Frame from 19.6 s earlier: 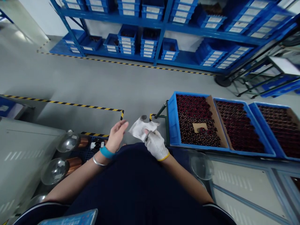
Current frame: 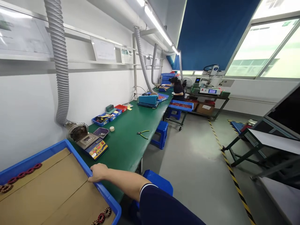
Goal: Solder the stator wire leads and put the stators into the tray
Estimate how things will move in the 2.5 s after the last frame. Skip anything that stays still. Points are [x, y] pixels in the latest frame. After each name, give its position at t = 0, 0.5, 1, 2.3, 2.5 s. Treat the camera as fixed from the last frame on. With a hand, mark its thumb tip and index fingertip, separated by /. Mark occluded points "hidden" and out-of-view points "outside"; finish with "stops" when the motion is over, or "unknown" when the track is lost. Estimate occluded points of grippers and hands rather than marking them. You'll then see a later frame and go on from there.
blue cardboard-lined tray with a few stators: [49, 197] [74, 200] [84, 219] [69, 211] [69, 211]
bunch of red wound stators: [102, 218] [126, 206] outside outside outside
right hand: [87, 181]/[90, 174] [106, 181]/[107, 177] [107, 174]/[104, 173] outside outside

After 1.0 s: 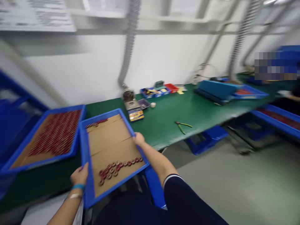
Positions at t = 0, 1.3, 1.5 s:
blue cardboard-lined tray with a few stators: [112, 152] [107, 141] [107, 141]
bunch of red wound stators: [115, 169] [109, 184] [108, 183]
left hand: [106, 150]/[103, 151] [109, 169]/[108, 180] [108, 169]/[110, 177]
right hand: [133, 137]/[132, 135] [109, 172]/[115, 176] [108, 170]/[115, 175]

